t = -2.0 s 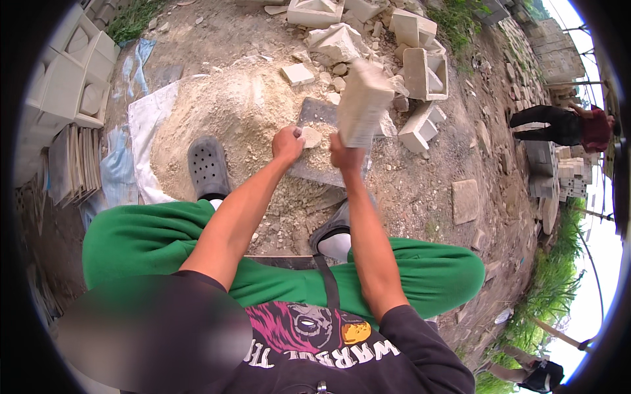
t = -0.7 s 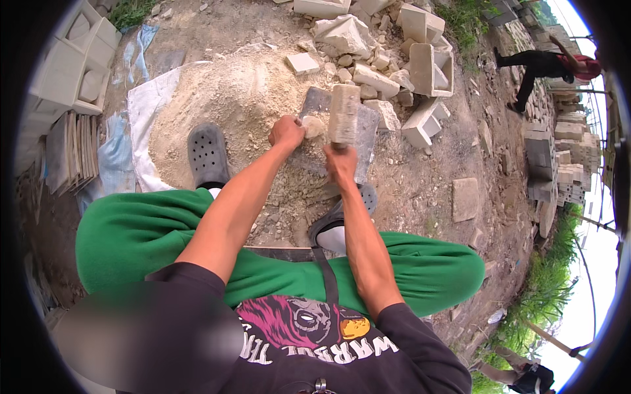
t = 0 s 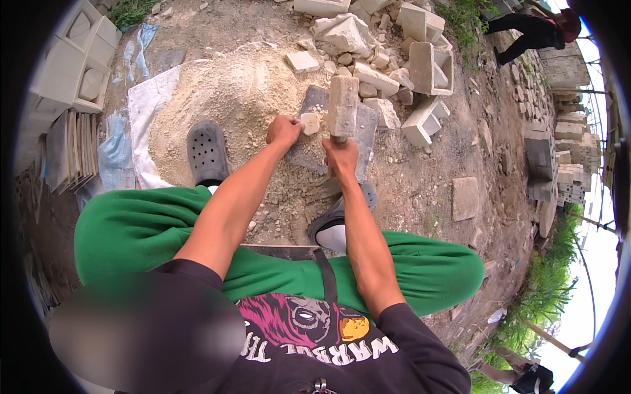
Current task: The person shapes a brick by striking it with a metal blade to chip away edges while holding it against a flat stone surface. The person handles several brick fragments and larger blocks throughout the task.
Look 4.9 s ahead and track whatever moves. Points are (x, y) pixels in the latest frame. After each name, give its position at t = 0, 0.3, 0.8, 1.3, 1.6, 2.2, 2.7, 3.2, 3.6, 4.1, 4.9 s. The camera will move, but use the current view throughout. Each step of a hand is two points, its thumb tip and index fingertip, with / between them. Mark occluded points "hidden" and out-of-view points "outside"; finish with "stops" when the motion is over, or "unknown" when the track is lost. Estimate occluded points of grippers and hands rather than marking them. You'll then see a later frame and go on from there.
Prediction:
dusty wooden block mallet: (343, 107) (340, 114) (364, 102) (355, 111) (351, 118) (383, 134) (390, 123) (383, 135) (375, 128) (335, 122) (337, 102)
left hand: (303, 126)/(299, 126) (308, 125)/(305, 110) (310, 127)/(305, 115) (311, 125)/(310, 109) (319, 138)/(327, 119) (309, 144)/(310, 125) (301, 173)/(314, 160) (330, 182)/(339, 166) (323, 142)/(324, 126) (308, 138)/(303, 118) (301, 138)/(302, 124)
right hand: (324, 142)/(326, 149) (323, 145)/(328, 150) (335, 135)/(338, 141) (339, 146)/(341, 154) (336, 151)/(339, 157) (359, 161)/(365, 166) (363, 145)/(366, 150) (357, 158)/(362, 163) (351, 155)/(357, 159) (319, 157)/(324, 161) (319, 138)/(325, 143)

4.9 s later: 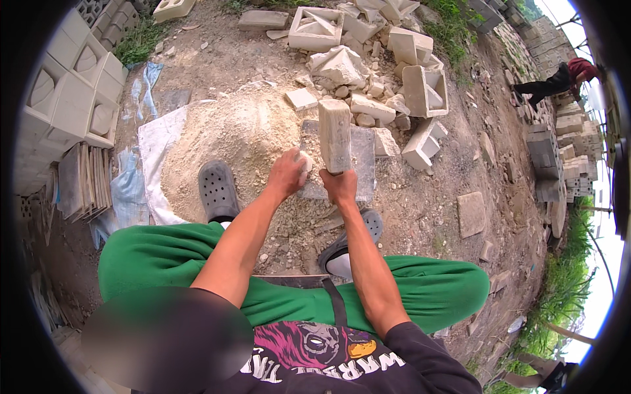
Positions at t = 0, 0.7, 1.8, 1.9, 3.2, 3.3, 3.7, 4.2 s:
dusty wooden block mallet: (335, 135) (336, 147) (332, 148) (331, 151) (331, 149) (329, 148) (325, 147) (343, 138)

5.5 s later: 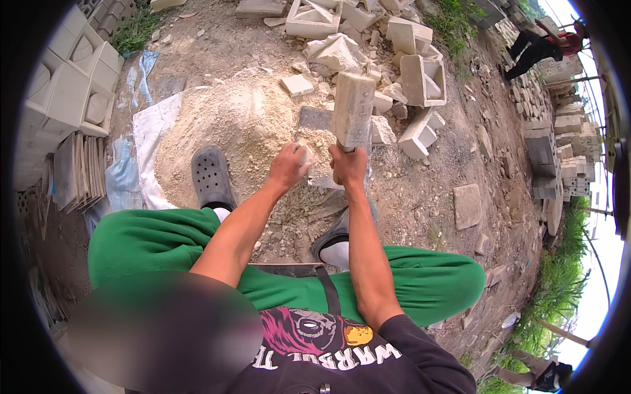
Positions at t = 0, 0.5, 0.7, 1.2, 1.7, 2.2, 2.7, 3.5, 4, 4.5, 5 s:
dusty wooden block mallet: (352, 110) (332, 123) (343, 119) (336, 122) (371, 141) (344, 141) (330, 152) (338, 117) (331, 128) (333, 131) (337, 125)
left hand: (309, 165)/(305, 150) (303, 164)/(304, 152) (306, 164)/(307, 152) (304, 164)/(305, 154) (306, 162)/(306, 152) (309, 159)/(308, 150) (308, 160)/(306, 150) (302, 158)/(301, 144) (302, 151)/(299, 143) stops
right hand: (331, 147)/(334, 155) (323, 158)/(328, 163) (326, 158)/(331, 161) (322, 160)/(330, 160) (349, 170)/(353, 175) (325, 172)/(331, 177) (319, 180)/(325, 181) (327, 158)/(332, 162) (323, 163)/(329, 163) (322, 166)/(326, 169) (324, 159)/(328, 163)

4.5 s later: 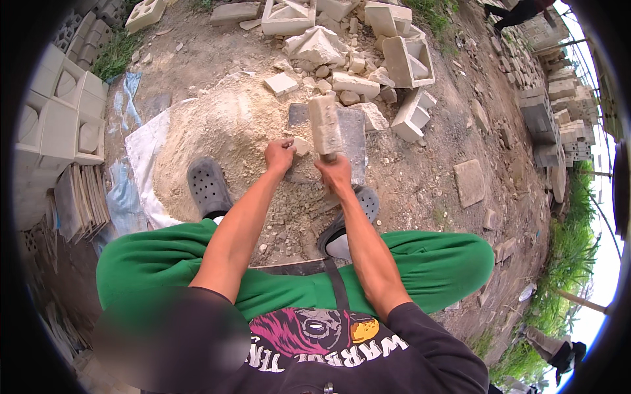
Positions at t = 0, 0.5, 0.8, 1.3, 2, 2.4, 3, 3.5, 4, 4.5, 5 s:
dusty wooden block mallet: (324, 125) (327, 119) (321, 132) (327, 131) (324, 122) (322, 135) (331, 131) (318, 138) (324, 137) (320, 140) (330, 156)
right hand: (318, 162)/(323, 164) (319, 154)/(324, 158) (316, 160)/(322, 161) (315, 161)/(322, 163) (318, 157)/(325, 161) (316, 168)/(322, 172) (320, 163)/(327, 159) (317, 170)/(322, 167) (318, 170)/(324, 174) (318, 175)/(323, 173) (338, 187)/(346, 183)

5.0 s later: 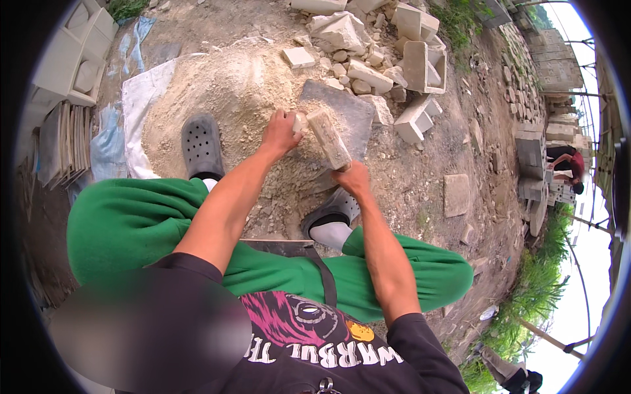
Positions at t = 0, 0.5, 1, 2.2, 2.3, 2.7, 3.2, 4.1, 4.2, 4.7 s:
dusty wooden block mallet: (329, 139) (317, 170) (332, 143) (331, 108) (332, 116) (342, 96) (338, 92) (323, 107) (331, 99) (328, 103)
right hand: (332, 171)/(339, 168) (345, 184)/(345, 176) (351, 166)/(355, 161) (324, 147)/(329, 150) (325, 151)/(331, 155) (325, 136)/(331, 135) (322, 132)/(327, 133) (315, 143)/(321, 146) (318, 138)/(324, 139) (317, 140)/(325, 141)

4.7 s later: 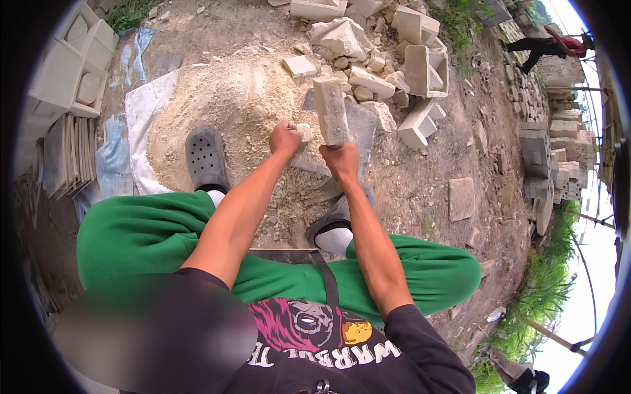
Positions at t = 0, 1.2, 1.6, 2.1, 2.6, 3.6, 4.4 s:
dusty wooden block mallet: (331, 111) (343, 103) (343, 96) (339, 97) (348, 105) (329, 116) (349, 96)
right hand: (322, 149)/(329, 150) (322, 139)/(326, 137) (328, 135)/(332, 139) (323, 136)/(329, 137) (335, 141)/(336, 147) (317, 148)/(321, 151) (322, 135)/(328, 137)

